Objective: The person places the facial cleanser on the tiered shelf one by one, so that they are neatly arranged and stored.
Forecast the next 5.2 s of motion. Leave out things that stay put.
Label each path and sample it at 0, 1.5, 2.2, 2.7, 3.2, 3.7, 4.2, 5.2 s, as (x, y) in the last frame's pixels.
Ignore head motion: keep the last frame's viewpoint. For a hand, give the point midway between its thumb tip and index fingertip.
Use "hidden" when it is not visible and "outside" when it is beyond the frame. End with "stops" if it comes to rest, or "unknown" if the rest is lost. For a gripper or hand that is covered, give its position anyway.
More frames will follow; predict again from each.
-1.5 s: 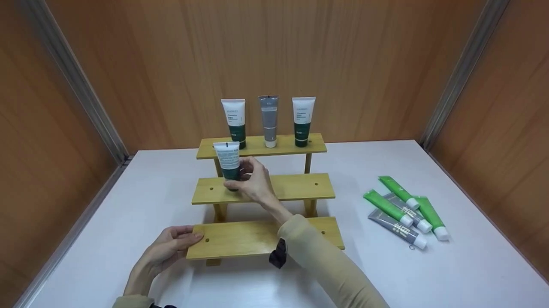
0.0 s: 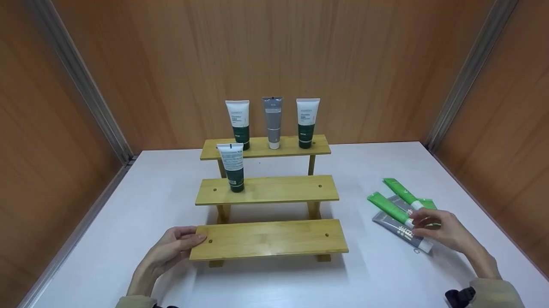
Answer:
gray cleanser tube with white cap: (401, 232) (400, 231) (395, 209) (390, 195) (379, 184) (361, 176) (341, 169) (302, 164)
right hand: (407, 225) (404, 234) (401, 217) (393, 203) (380, 193) (359, 183) (336, 177) (296, 173)

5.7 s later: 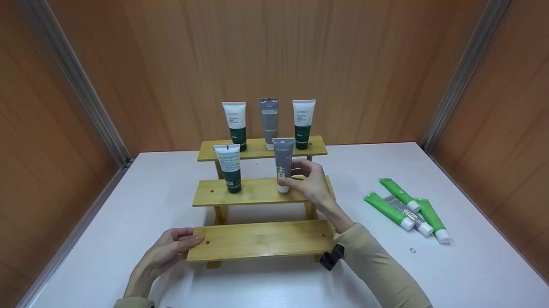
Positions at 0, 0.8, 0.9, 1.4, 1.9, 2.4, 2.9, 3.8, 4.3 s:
bright green cleanser tube with white cap: (389, 210) (389, 210) (389, 210) (389, 210) (389, 210) (389, 210) (381, 210) (379, 215) (378, 215)
right hand: (277, 171) (268, 173) (268, 173) (269, 173) (322, 185) (386, 206) (392, 215) (388, 217) (388, 220)

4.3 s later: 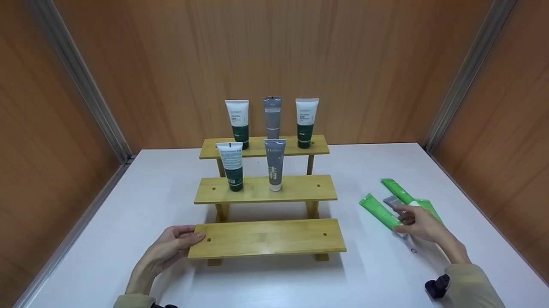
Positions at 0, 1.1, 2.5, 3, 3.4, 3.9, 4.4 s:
bright green cleanser tube with white cap: (383, 214) (381, 205) (365, 184) (356, 179) (348, 171) (334, 168) (318, 166)
right hand: (389, 220) (389, 216) (364, 197) (350, 191) (340, 185) (325, 181) (311, 178)

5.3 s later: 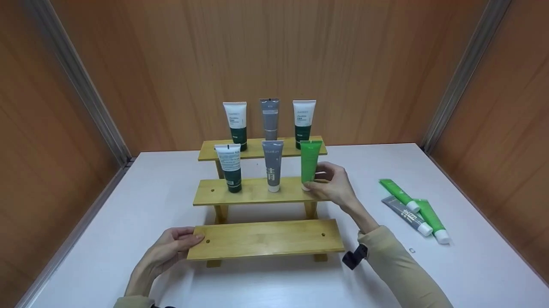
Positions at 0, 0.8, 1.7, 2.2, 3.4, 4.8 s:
gray cleanser tube with white cap: (407, 216) (407, 216) (407, 216) (399, 213) (397, 220) (395, 221)
right hand: (302, 176) (306, 177) (386, 204) (401, 217) (402, 222) (404, 225)

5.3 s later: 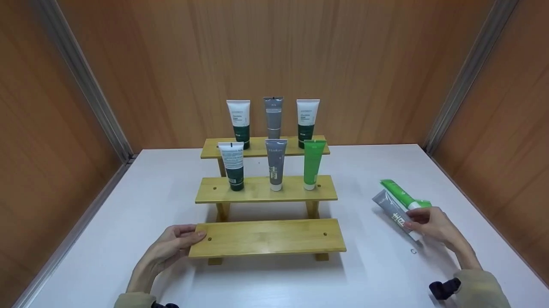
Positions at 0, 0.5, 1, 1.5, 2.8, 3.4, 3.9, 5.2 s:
gray cleanser tube with white cap: (396, 215) (392, 206) (382, 196) (367, 196) (293, 206) (265, 209) (246, 211) (228, 214)
right hand: (402, 220) (394, 214) (386, 206) (367, 204) (288, 214) (259, 217) (240, 218) (225, 221)

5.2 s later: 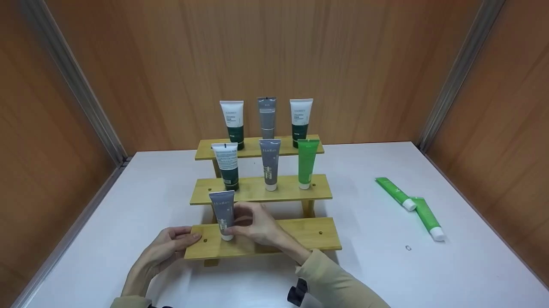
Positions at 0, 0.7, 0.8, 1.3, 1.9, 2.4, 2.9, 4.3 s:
bright green cleanser tube with white cap: (396, 193) (396, 193) (396, 193) (396, 193) (396, 193) (392, 192) (392, 192) (380, 209)
right hand: (220, 222) (224, 220) (231, 219) (333, 187) (386, 191) (388, 199) (393, 202) (387, 212)

